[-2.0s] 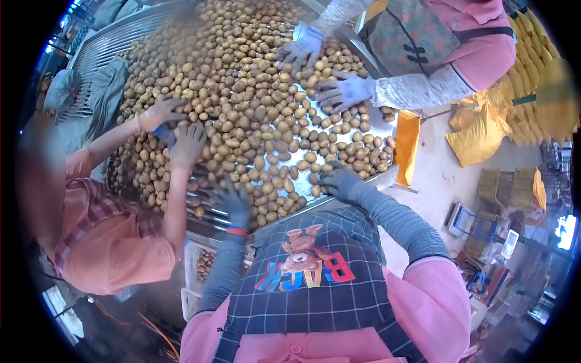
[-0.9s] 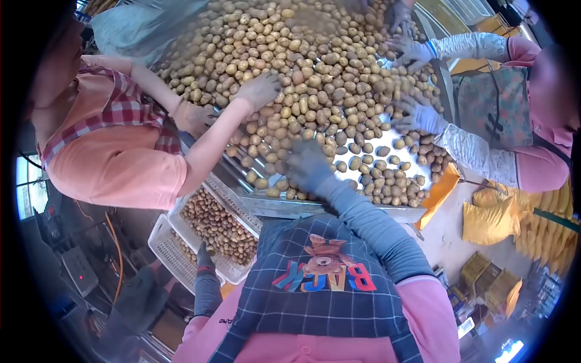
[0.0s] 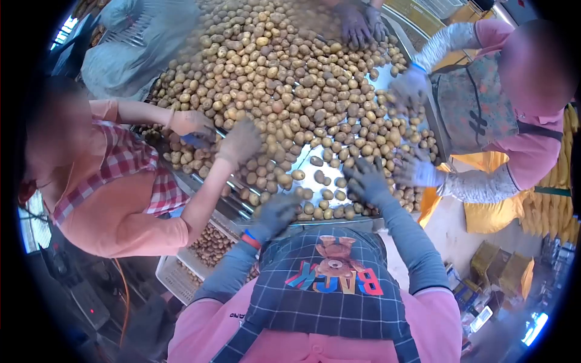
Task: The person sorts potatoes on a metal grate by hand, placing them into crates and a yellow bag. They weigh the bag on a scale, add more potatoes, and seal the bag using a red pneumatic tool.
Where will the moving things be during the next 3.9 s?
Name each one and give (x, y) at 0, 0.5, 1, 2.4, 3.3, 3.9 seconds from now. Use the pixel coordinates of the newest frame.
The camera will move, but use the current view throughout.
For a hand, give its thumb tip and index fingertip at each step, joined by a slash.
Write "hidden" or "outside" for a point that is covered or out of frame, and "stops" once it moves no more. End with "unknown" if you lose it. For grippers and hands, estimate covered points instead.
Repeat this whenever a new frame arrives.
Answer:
left hand: (289, 211)/(295, 197) (283, 201)/(277, 178) (284, 208)/(274, 179) (258, 214)/(240, 195) (265, 210)/(258, 187) (268, 194)/(267, 183)
right hand: (350, 182)/(345, 170) (299, 117)/(302, 104) (350, 165)/(353, 158) (334, 134)/(338, 121) (346, 175)/(343, 155) (358, 156)/(356, 147)

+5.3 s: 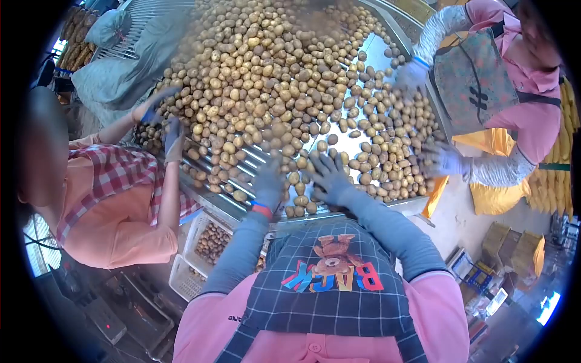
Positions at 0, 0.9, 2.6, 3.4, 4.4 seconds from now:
yellow bag filled with potatoes: (436, 195) (436, 195) (436, 195) (443, 182) (453, 212)
left hand: (283, 174)/(278, 155) (246, 169)/(236, 158) (205, 264)/(203, 263) (270, 229)/(256, 218) (446, 240)/(440, 237)
right hand: (315, 188)/(311, 167) (267, 159)/(263, 139) (258, 226)/(255, 215) (425, 217)/(426, 210) (450, 244)/(445, 237)

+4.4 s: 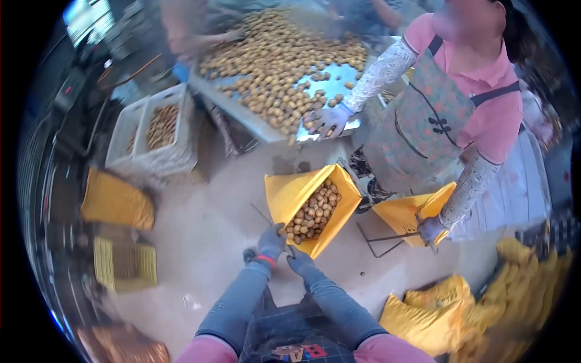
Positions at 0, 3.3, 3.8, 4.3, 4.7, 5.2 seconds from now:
yellow bag filled with potatoes: (313, 209) (264, 334) outside outside stops
left hand: (283, 235)/(280, 227) outside outside outside unknown
right hand: (288, 256)/(289, 245) (242, 333)/(245, 334) outside outside outside outside

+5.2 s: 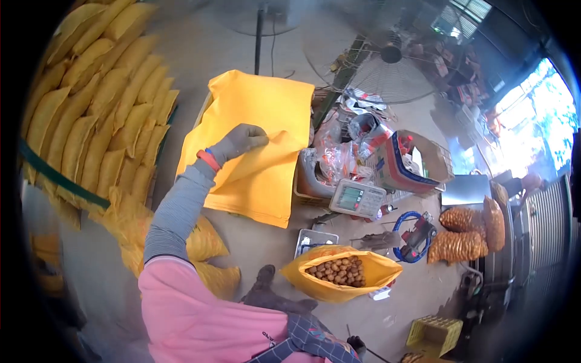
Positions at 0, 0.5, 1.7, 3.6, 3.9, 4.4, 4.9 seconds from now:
empty yellow woven bag: (252, 145) (300, 83) outside outside outside outside outside
left hand: (264, 141)/(263, 141) (384, 165)/(397, 157) outside outside outside outside outside
right hand: (361, 337)/(358, 339) (348, 360)/(348, 354) outside outside unknown

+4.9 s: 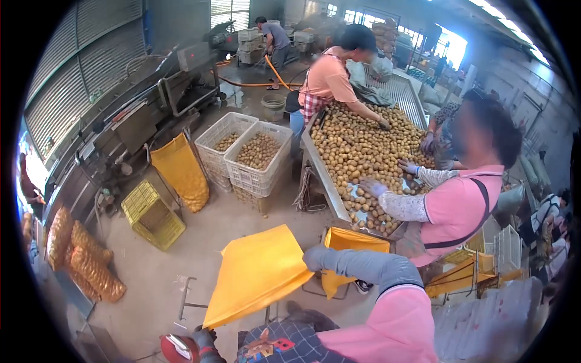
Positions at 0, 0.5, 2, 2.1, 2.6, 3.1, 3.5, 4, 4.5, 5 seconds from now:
empty yellow woven bag: (256, 274) (231, 294) (214, 340) (226, 340) (228, 326) (206, 309) (210, 306) (229, 313) (234, 318) (228, 315)
left hand: (206, 327)/(206, 325) (180, 332)/(178, 326) outside outside (239, 350)/(235, 345) (186, 319)/(183, 313) (198, 323)/(195, 320) (244, 340)/(245, 341) (251, 342)/(254, 336) (250, 339)/(257, 338)
right hand: (310, 263)/(307, 260) (272, 294)/(265, 289) (242, 320)/(231, 317) (249, 319)/(242, 317) (222, 304)/(214, 307) (194, 282)/(196, 281) (200, 290)/(200, 291) (252, 293)/(256, 290) (263, 304)/(262, 299) (234, 295)/(236, 286)

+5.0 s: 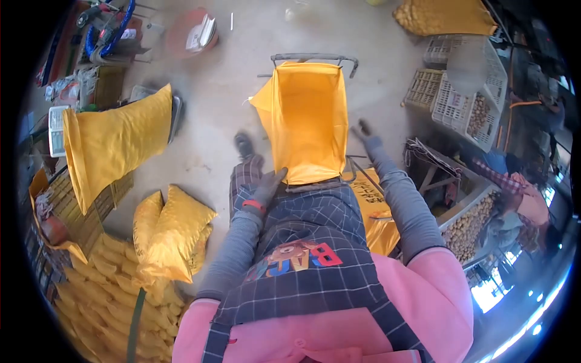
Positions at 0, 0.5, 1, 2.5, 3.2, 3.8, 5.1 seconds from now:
empty yellow woven bag: (307, 123) (296, 154) (293, 266) hidden hidden hidden (329, 319)
metal bag stand: (313, 123) (301, 130) (292, 244) hidden hidden hidden (335, 299)
handful of potatoes: hidden hidden hidden hidden (95, 155) (40, 202) (395, 271)
left hand: (283, 171)/(282, 171) (161, 173)/(165, 171) (172, 207)/(174, 206) (66, 187)/(73, 175) (98, 162)/(104, 149) (37, 207)/(37, 191) (396, 265)/(385, 263)
right hand: (350, 139)/(357, 131) (303, 201)/(302, 195) (282, 284)/(283, 281) (46, 173)/(50, 163) (90, 161)/(91, 150) (42, 202)/(35, 192) (391, 283)/(391, 280)

